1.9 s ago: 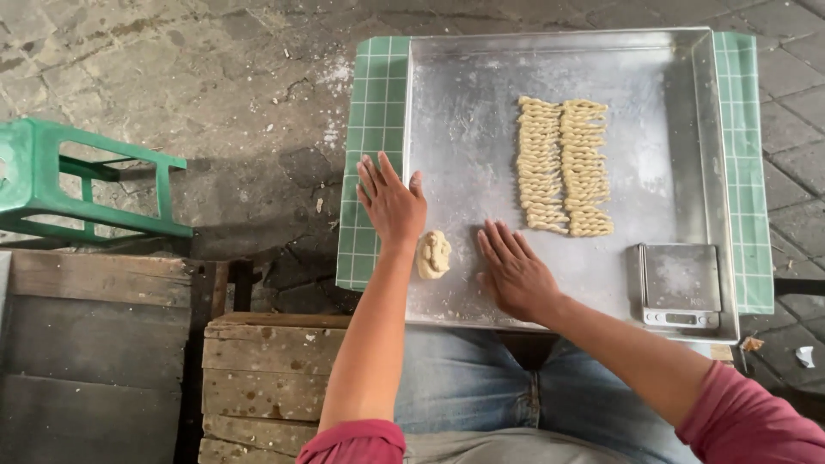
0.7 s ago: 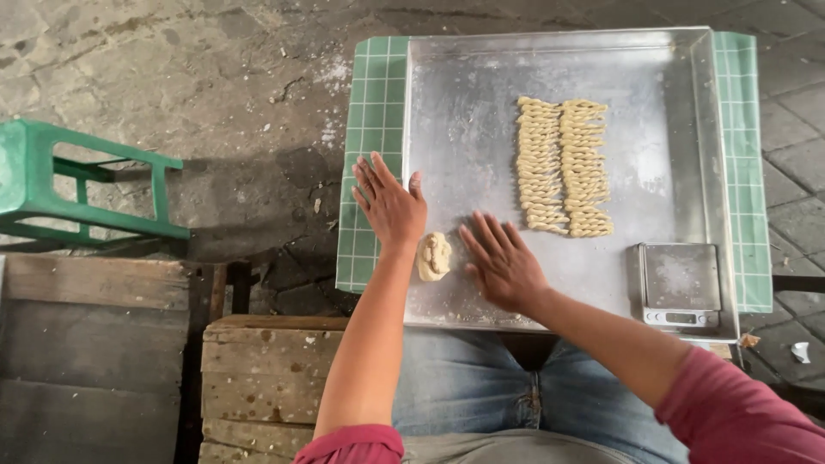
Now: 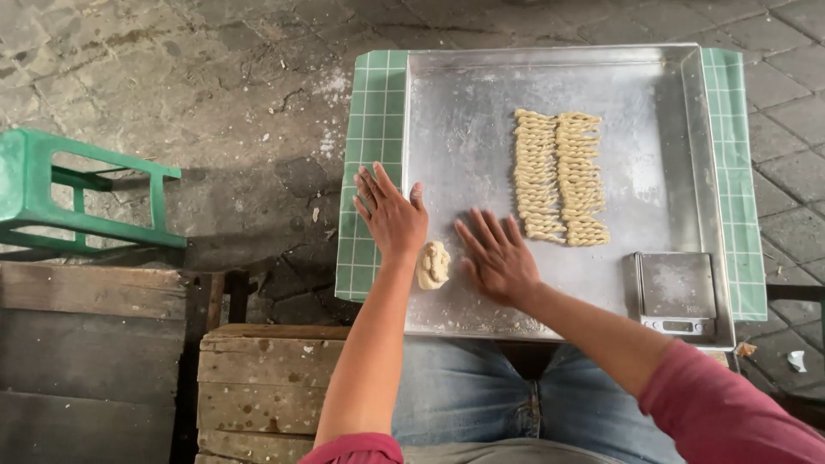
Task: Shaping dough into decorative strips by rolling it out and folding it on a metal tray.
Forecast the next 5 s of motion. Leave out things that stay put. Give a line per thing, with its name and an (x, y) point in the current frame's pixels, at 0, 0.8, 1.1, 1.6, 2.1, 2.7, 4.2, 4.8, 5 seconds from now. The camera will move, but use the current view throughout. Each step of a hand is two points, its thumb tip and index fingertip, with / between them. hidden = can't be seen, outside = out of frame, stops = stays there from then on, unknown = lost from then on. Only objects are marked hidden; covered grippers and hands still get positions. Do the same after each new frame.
thin dough strip: hidden hidden hidden hidden (480, 214) (478, 239) (511, 273) hidden hidden
left hand: (418, 187)/(375, 166) (415, 182)/(373, 165) (417, 182)/(375, 165) (417, 182)/(374, 165) (424, 186)/(399, 159) (480, 283)/(478, 250) (497, 279)/(496, 275) (514, 305)/(507, 258) (507, 302)/(505, 262)
right hand: (462, 263)/(455, 223) (433, 207)/(434, 168) (466, 266)/(467, 224) (461, 264)/(463, 221) (491, 161)/(486, 130) (501, 282)/(490, 246) (519, 271)/(531, 270) (518, 296)/(514, 253) (520, 302)/(514, 261)

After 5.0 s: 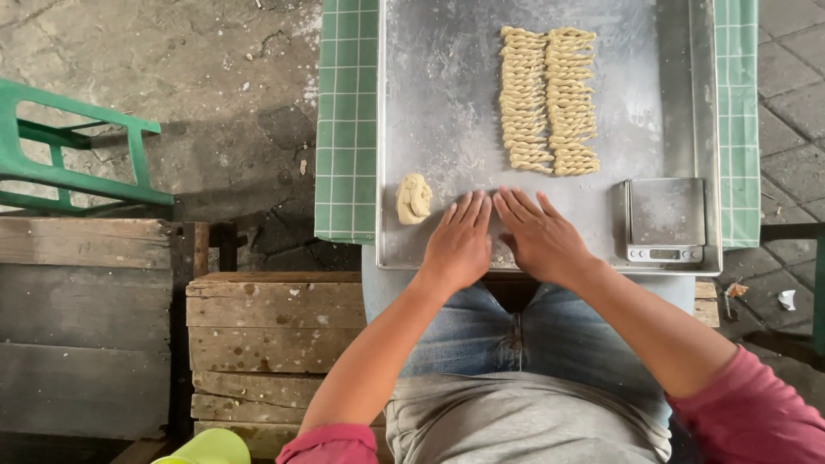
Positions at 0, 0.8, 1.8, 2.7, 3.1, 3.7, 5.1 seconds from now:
left hand: (488, 240)/(488, 200) (488, 239)/(482, 201) (490, 242)/(491, 199) (496, 246)/(489, 206) (498, 240)/(493, 201) (499, 255)/(496, 217) (504, 245)/(505, 207)
right hand: (502, 240)/(497, 198) (504, 241)/(502, 199) (501, 241)/(500, 198) (516, 244)/(519, 206) (505, 241)/(504, 203) (515, 255)/(514, 219) (524, 247)/(533, 210)

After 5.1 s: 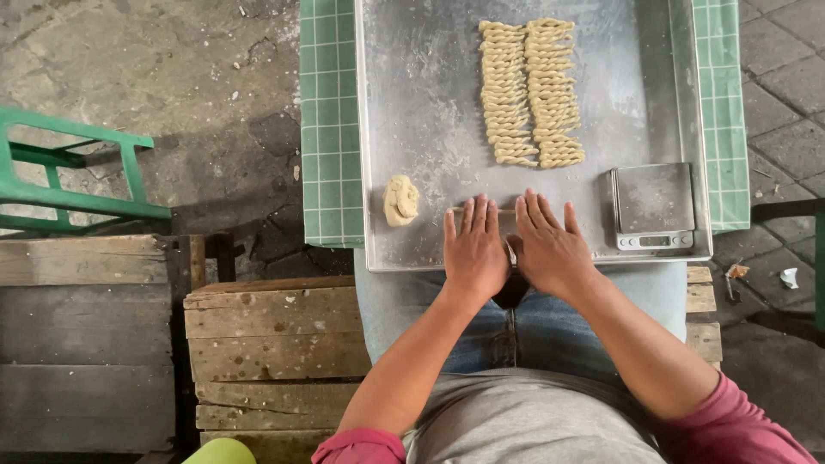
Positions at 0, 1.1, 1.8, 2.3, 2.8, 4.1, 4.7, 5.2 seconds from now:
thin dough strip: (505, 210) hidden (501, 221) (502, 225) (506, 227) (512, 219) stops
left hand: (493, 241)/(492, 202) (488, 246)/(487, 210) (462, 231)/(458, 244) (495, 236)/(497, 237) (496, 232)/(499, 218) (505, 220)/(509, 207) (488, 222)/(494, 219) (493, 227)/(489, 227)
right hand: (513, 241)/(520, 204) (509, 247)/(508, 210) (538, 224)/(538, 218) (508, 231)/(505, 230) (517, 236)/(518, 227) (525, 213)/(526, 221) stops

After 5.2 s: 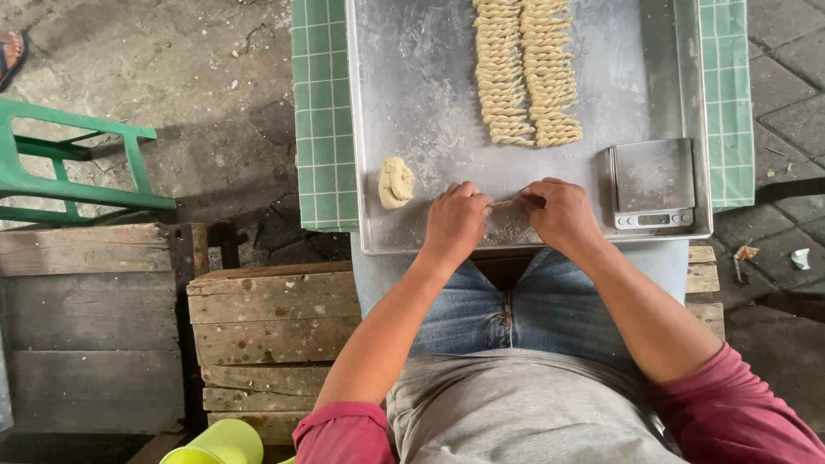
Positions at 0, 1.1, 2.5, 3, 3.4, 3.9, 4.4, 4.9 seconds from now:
thin dough strip: (504, 201) (503, 206) outside outside stops
left hand: (489, 209)/(485, 209) (486, 220)/(487, 212) (586, 6)/outside (575, 2)/(575, 4) outside (461, 113)/(451, 68) (408, 192)/(390, 162) (421, 188)/(411, 176)
right hand: (518, 199)/(521, 196) (517, 205)/(519, 202) (628, 2)/outside (615, 0)/outside outside (568, 134)/(566, 103) (501, 239)/(501, 240) (499, 231)/(495, 228)

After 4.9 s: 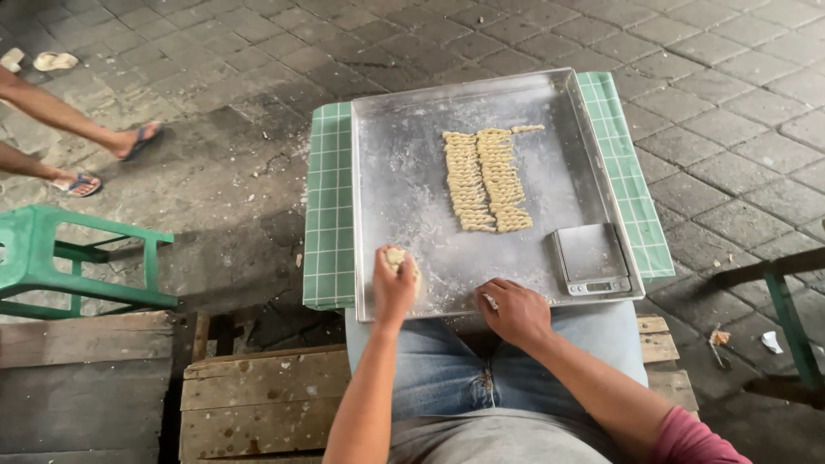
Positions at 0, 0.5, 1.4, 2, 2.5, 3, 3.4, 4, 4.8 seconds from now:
large lump of dough: (397, 262) (456, 270) (456, 276) hidden hidden (397, 283) stops
left hand: (413, 260)/(405, 252) (457, 255)/(463, 263) (444, 244)/(453, 265) (405, 264)/(404, 237) (414, 257)/(404, 239) (482, 272)/(483, 259) (470, 269)/(476, 259) (470, 267)/(471, 260) (472, 272)/(477, 248)
right hand: (480, 294)/(477, 292) (466, 284)/(469, 275) (472, 281)/(476, 277) (490, 262)/(490, 254) (486, 269)/(484, 257) (492, 262)/(485, 244) (479, 271)/(481, 257) (480, 270)/(480, 263) (482, 268)/(477, 263)

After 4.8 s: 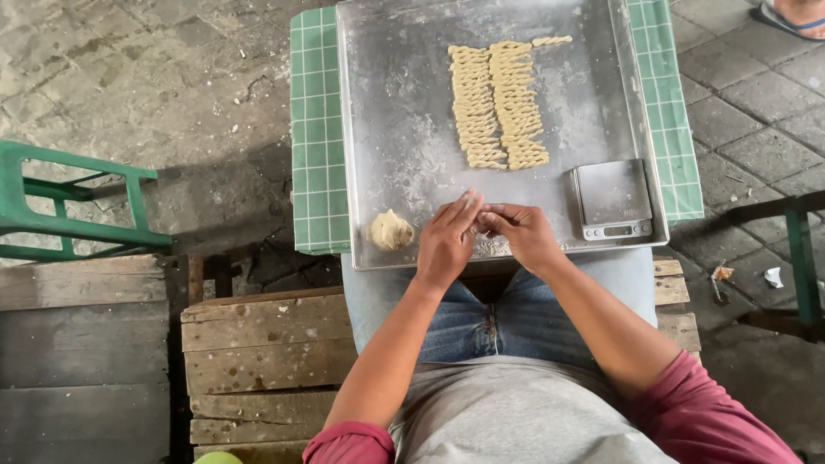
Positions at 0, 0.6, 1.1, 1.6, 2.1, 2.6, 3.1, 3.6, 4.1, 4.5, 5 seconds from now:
large lump of dough: (391, 231) (391, 231) (391, 231) (391, 231) (391, 231) (391, 231) (391, 231) (386, 226) (376, 234) (377, 233) (369, 233)
small piece of dough: (482, 214) (551, 204) (614, 195) (547, 208) (485, 219) (487, 224) (485, 219) (482, 215) (477, 219) stops
left hand: (473, 219)/(480, 192) (475, 217)/(468, 189) (470, 216)/(467, 190) (489, 228)/(489, 199) (485, 226)/(487, 213) (492, 229)/(492, 218) (469, 222)/(469, 224) (467, 221)/(466, 219) (480, 220)/(477, 217) stops
right hand: (484, 214)/(479, 209) (604, 195)/(609, 181) (657, 191)/(667, 173) (525, 217)/(526, 209) (488, 223)/(491, 214) (494, 222)/(496, 219) (425, 208)/(418, 207) (393, 214)/(395, 201) (390, 226)/(392, 223) (392, 258)/(395, 227) (386, 243)/(397, 232)

